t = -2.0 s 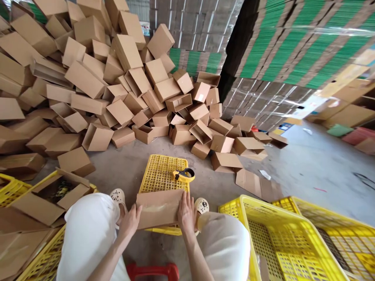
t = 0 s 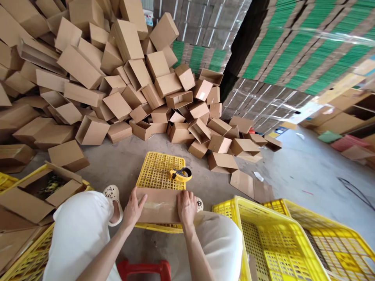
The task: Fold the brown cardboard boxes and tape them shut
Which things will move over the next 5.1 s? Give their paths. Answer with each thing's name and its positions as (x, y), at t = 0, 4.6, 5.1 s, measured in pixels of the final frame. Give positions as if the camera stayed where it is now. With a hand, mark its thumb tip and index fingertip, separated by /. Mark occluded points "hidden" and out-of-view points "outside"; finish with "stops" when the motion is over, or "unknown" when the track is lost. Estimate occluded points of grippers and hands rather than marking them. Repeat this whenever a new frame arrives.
taped brown cardboard box: (159, 206) (159, 199) (174, 205)
left hand: (144, 195)/(136, 186) (142, 194)/(139, 180) (180, 221)/(187, 203)
right hand: (182, 194)/(181, 194) (176, 209)/(182, 202) (184, 203)/(195, 189)

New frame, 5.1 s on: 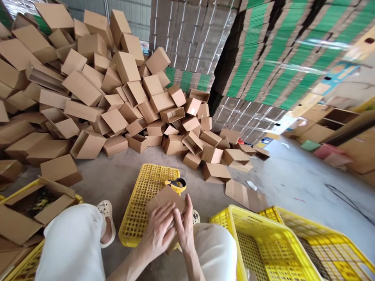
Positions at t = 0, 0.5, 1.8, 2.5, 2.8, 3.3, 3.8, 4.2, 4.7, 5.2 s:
taped brown cardboard box: (167, 211) (172, 217) stops
left hand: (173, 226)/(178, 207) (165, 215)/(162, 193) (171, 187)/(166, 194) (167, 205)/(166, 194) (166, 195)/(166, 194) (166, 204)/(166, 195) (168, 193)/(166, 195) (163, 206)/(166, 195) stops
right hand: (177, 209)/(186, 195) (180, 223)/(193, 209) (176, 193)/(175, 196) (181, 191)/(179, 201) stops

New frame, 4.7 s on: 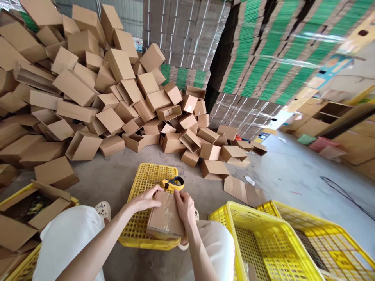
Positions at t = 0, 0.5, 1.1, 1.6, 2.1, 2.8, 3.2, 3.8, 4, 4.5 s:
taped brown cardboard box: (166, 216) (166, 215) (166, 217) (166, 217) (166, 218) (166, 218) (165, 219) (163, 243) (156, 226) (150, 233)
left hand: (159, 204)/(162, 193) (159, 203)/(163, 194) (165, 191)/(164, 193) (165, 191)/(165, 194) (165, 192)/(164, 194) (165, 192)/(164, 193) (163, 193)/(163, 189) (161, 229)/(151, 205) (154, 225)/(149, 209) (142, 248)/(142, 230)
right hand: (177, 189)/(178, 202) (177, 189)/(178, 202) (171, 202)/(174, 191) (176, 192)/(178, 201) (175, 212)/(176, 194) (174, 206)/(177, 205) (169, 210)/(178, 191) (176, 221)/(176, 215) (166, 217)/(166, 212) (153, 251)/(155, 230)

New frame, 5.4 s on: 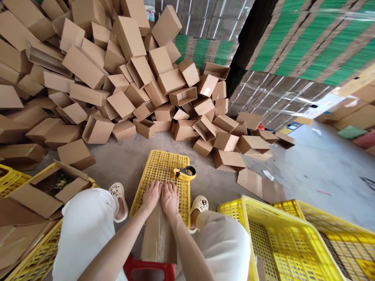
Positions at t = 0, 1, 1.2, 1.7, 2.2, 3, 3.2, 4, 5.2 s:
taped brown cardboard box: (160, 224) (159, 225) (159, 224) (161, 223) (160, 223) (159, 222) (158, 220) (164, 210) (164, 209)
left hand: (160, 185)/(161, 186) (158, 184)/(156, 179) (157, 190)/(152, 182) (151, 220)/(147, 207) (156, 188)/(151, 184) (151, 241)/(139, 234) (145, 238)/(135, 227) (145, 205)/(138, 192) (160, 206)/(163, 195)
right hand: (164, 188)/(163, 185) (155, 260)/(156, 241) (157, 242)/(157, 224) (165, 197)/(164, 186) (159, 243)/(159, 225) (163, 216)/(159, 201) (158, 248)/(153, 230) (182, 209)/(188, 200) (173, 208)/(173, 196)

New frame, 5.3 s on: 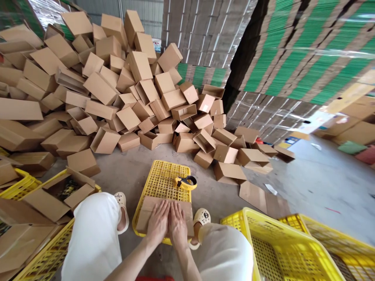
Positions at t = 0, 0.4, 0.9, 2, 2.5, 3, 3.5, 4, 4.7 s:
taped brown cardboard box: (166, 216) (166, 217) (166, 219) (165, 217) (164, 206) (168, 215) (166, 211) (166, 215) (165, 216)
left hand: (165, 214)/(170, 204) (160, 212)/(164, 202) (157, 221)/(163, 209) unknown
right hand: (173, 216)/(171, 203) (175, 215)/(175, 204) (169, 227)/(168, 212) (183, 222)/(190, 215) unknown

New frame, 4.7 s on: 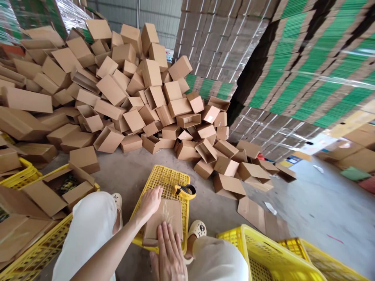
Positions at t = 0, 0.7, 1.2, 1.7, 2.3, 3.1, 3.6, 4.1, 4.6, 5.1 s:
taped brown cardboard box: (163, 223) (161, 223) (160, 226) (167, 220) (157, 220) stops
right hand: (156, 246)/(159, 223) (160, 208)/(160, 198) (174, 216)/(175, 207) (182, 227)/(187, 207) (150, 256)/(154, 237) (162, 198)/(162, 189) (161, 200)/(161, 191) (157, 243)/(158, 226) (169, 220)/(170, 211) (170, 220)/(169, 215)

